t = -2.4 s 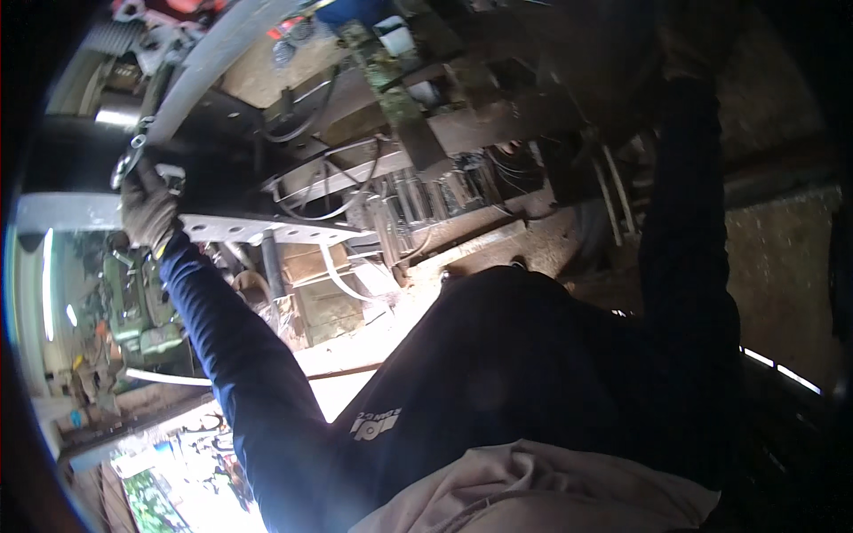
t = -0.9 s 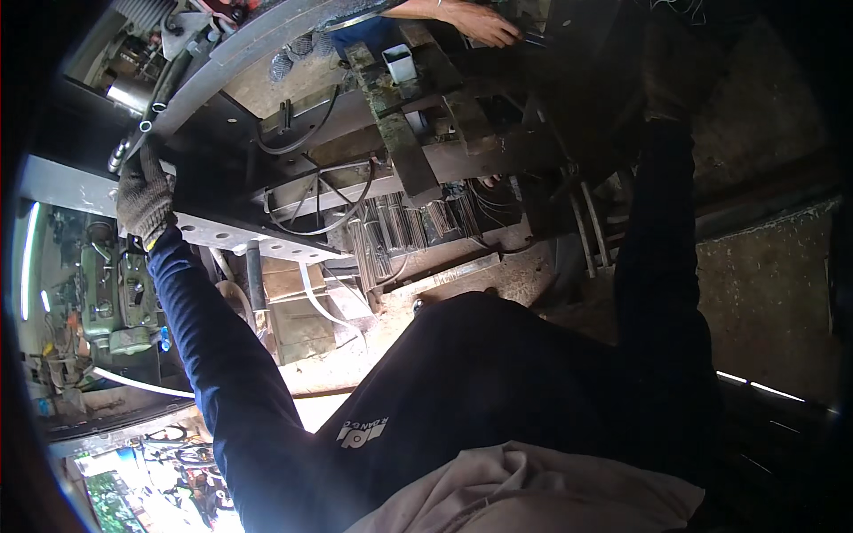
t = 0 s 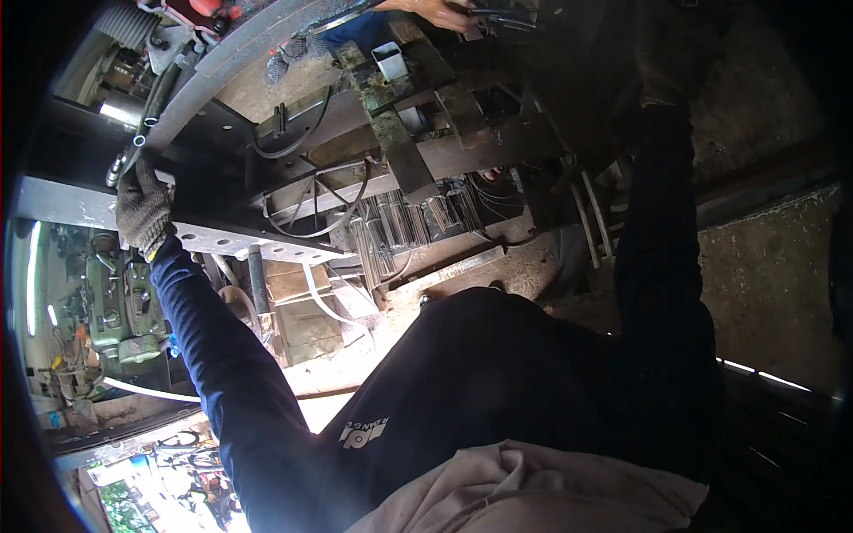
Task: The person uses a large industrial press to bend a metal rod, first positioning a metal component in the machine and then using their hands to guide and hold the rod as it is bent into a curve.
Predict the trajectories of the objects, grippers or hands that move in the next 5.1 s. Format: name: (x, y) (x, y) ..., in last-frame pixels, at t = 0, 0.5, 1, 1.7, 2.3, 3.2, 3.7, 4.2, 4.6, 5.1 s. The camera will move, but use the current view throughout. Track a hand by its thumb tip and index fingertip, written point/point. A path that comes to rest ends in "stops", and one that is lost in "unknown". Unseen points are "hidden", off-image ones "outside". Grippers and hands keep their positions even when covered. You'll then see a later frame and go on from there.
left hand: (143, 157)/(135, 160) (148, 156)/(140, 159) (147, 158)/(138, 161) (151, 150)/(147, 158) (151, 153)/(143, 159) (152, 177)/(138, 161) (154, 157)/(146, 154) (147, 157)/(140, 152) stops
right hand: (653, 1)/(662, 1) (639, 2)/outside (636, 0)/(648, 1) (651, 8)/(664, 7) (647, 12)/(670, 22) (639, 9)/(650, 2) (643, 6)/(655, 1) (641, 7)/(655, 1) (641, 6)/outside (643, 4)/(658, 3)

